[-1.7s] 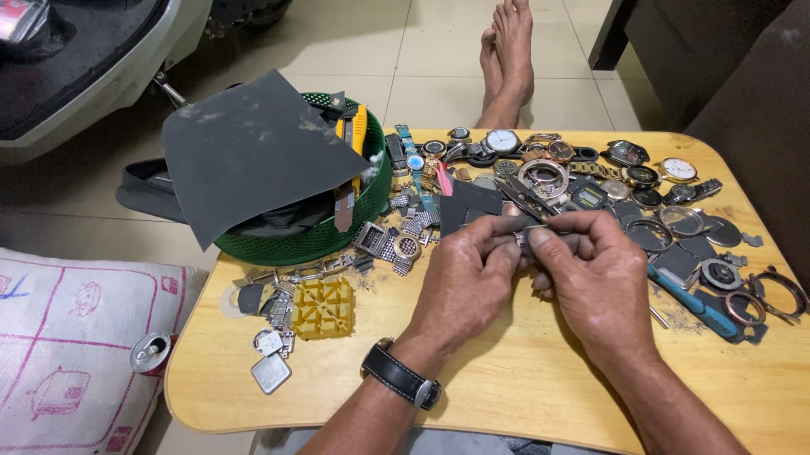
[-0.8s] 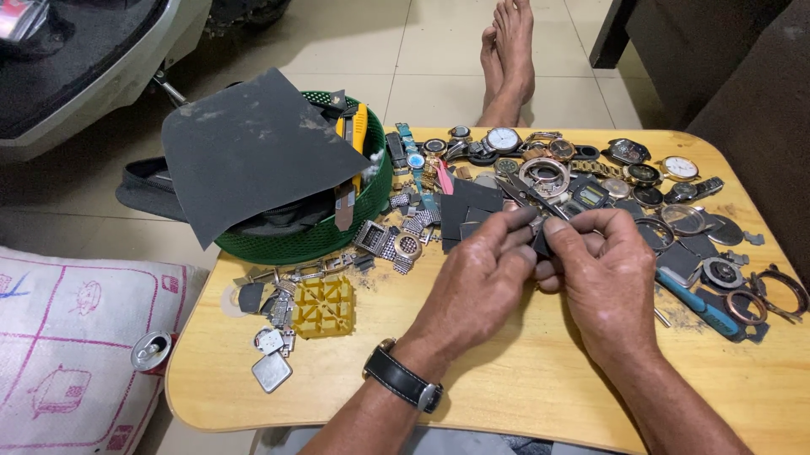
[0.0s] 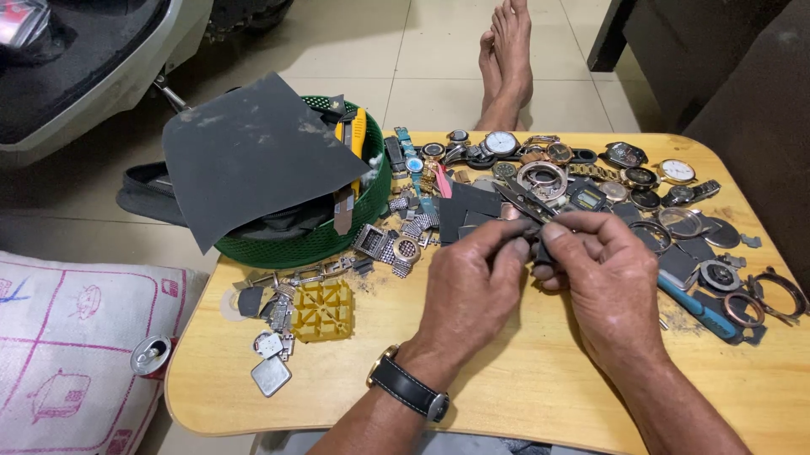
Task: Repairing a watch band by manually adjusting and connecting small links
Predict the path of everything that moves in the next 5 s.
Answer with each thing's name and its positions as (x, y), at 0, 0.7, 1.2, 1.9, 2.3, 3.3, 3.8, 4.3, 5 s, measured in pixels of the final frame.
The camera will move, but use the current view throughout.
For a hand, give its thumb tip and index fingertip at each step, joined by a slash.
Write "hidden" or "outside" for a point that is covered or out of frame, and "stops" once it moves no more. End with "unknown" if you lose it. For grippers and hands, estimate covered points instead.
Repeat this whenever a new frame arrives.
small silver metal watch band piece: (532, 235) (524, 234) (537, 249) (530, 253) (534, 256) (532, 253) (530, 251) (525, 233) (534, 234)
small dark gray sandpaper piece: (542, 249) (528, 247) (547, 244) (538, 248) (539, 248) (534, 239) (536, 239) (525, 246) (531, 247)
left hand: (519, 250)/(529, 228) (511, 250)/(522, 239) (527, 259)/(527, 268) (519, 257)/(524, 265) (518, 255)/(523, 266) (516, 253)/(515, 267) (508, 255)/(523, 261) (513, 251)/(523, 258) (513, 258)/(529, 254)
right hand: (554, 239)/(557, 223) (536, 254)/(532, 234) (557, 240)/(562, 226) (547, 247)/(557, 218) (548, 243)/(556, 211) (538, 232)/(541, 209) (545, 228)/(543, 205) (525, 240)/(539, 202) (537, 234)/(558, 202)

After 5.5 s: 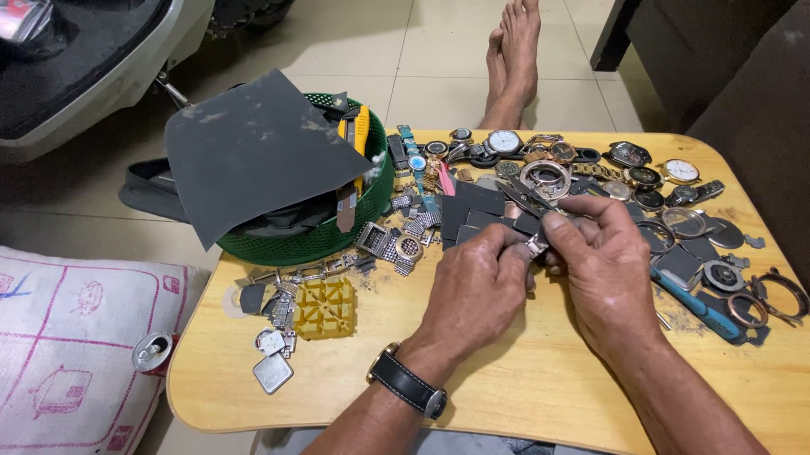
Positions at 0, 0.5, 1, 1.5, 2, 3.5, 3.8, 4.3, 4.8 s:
small dark gray sandpaper piece: (545, 234) (541, 238) (534, 241) (541, 234) (542, 236) (537, 239) (539, 249) (529, 253) (537, 260)
left hand: (519, 253)/(533, 255) (522, 252)/(535, 254) (520, 252)/(534, 255) (522, 253)/(534, 258) (521, 254)/(532, 257) (512, 250)/(525, 255) (510, 248)/(525, 254) (515, 253)/(521, 270) (515, 252)/(523, 269)
right hand: (554, 220)/(568, 202) (546, 222)/(565, 203) (541, 229)/(562, 199) (547, 220)/(563, 200) (548, 224)/(569, 200) (543, 232)/(559, 206) (539, 235)/(557, 203) (540, 248)/(537, 219) (542, 252)/(536, 221)

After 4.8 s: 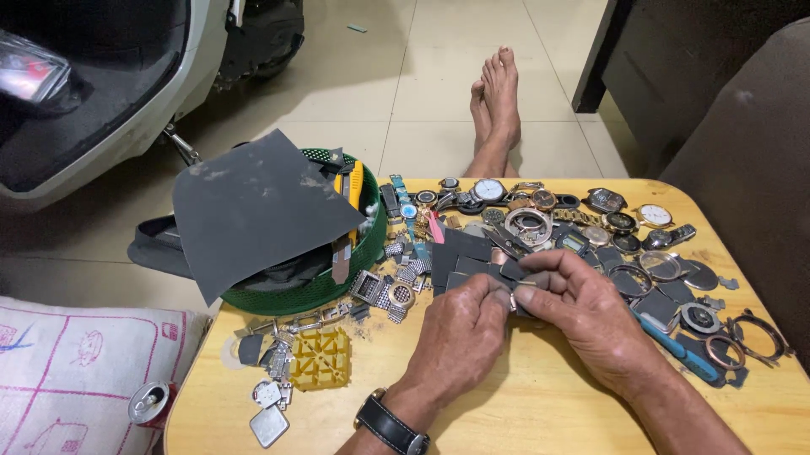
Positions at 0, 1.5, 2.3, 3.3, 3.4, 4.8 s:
small dark gray sandpaper piece: (521, 303) (524, 287) (520, 293) (522, 283) (519, 292) (512, 283)
right hand: (525, 296)/(519, 265) (531, 282)/(535, 256) (528, 281)/(531, 263) (529, 279)/(528, 257) (525, 287)/(525, 255) (517, 283)/(527, 259)

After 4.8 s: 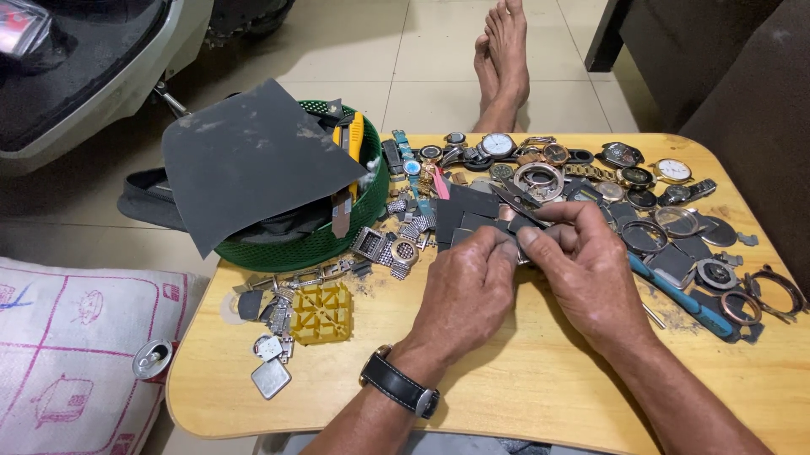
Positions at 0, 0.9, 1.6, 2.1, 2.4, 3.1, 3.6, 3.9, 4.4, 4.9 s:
small silver metal watch band piece: (521, 255) (525, 251) (530, 255) (523, 247) (524, 245) (523, 247) (520, 245) (529, 251) (535, 232) (542, 223)
small dark gray sandpaper piece: (523, 241) (535, 250) (537, 251) (539, 259) (534, 264) (537, 252) (528, 257) (539, 244) (527, 255) (528, 248)
right hand: (529, 241)/(540, 217) (540, 241)/(547, 213) (542, 234)/(544, 218) (544, 245)/(540, 210) (537, 253)/(539, 216) (544, 240)/(547, 211) (536, 250)/(540, 216) (551, 235)/(555, 214) (536, 248)/(549, 201) (538, 238)/(554, 201)

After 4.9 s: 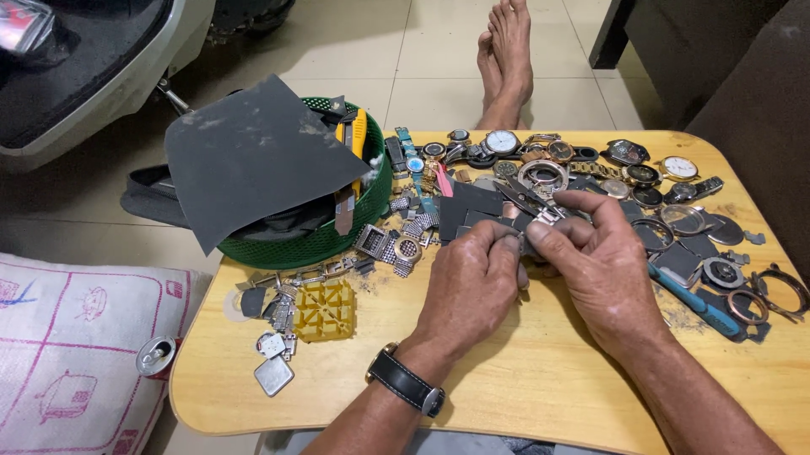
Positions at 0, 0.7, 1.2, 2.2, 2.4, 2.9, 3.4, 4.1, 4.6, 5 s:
small silver metal watch band piece: (544, 220) (547, 221) (541, 245) (548, 222) (529, 249) (539, 250) (526, 249) (536, 254) (527, 251) (538, 252)
small dark gray sandpaper piece: (530, 245) (534, 248) (550, 233) (532, 245) (536, 244) (542, 236) (538, 244) (541, 240) (537, 243) (541, 237)
left hand: (514, 245)/(525, 250) (528, 256)/(536, 254) (530, 257)/(544, 257) (515, 260)/(534, 261) (515, 260)/(536, 249) (540, 266)/(532, 271) (529, 261)/(533, 259) (533, 269)/(534, 268) (530, 266)/(530, 266) (533, 270)/(533, 274)
right hand: (540, 235)/(556, 198) (543, 242)/(558, 198) (557, 224)/(566, 206) (542, 237)/(557, 205) (544, 237)/(563, 199) (551, 231)/(550, 214) (546, 239)/(556, 205) (549, 232)/(551, 212) stops

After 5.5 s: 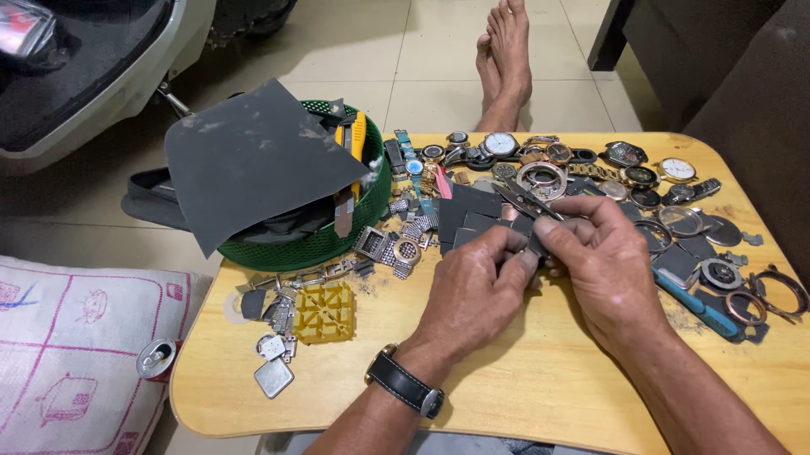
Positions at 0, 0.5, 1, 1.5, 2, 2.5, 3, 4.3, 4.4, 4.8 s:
small silver metal watch band piece: (526, 249) (545, 230) (538, 251) (546, 229) (538, 250) (537, 249) (541, 253) (536, 251) (546, 229) (527, 249)
right hand: (547, 232)/(555, 208) (541, 246)/(548, 207) (552, 227)/(558, 211) (538, 241)/(544, 212) (545, 221)/(555, 207) (548, 217)/(552, 201) (550, 218)/(559, 208) (547, 221)/(562, 204) (529, 233)/(554, 206) (537, 230)/(540, 212)

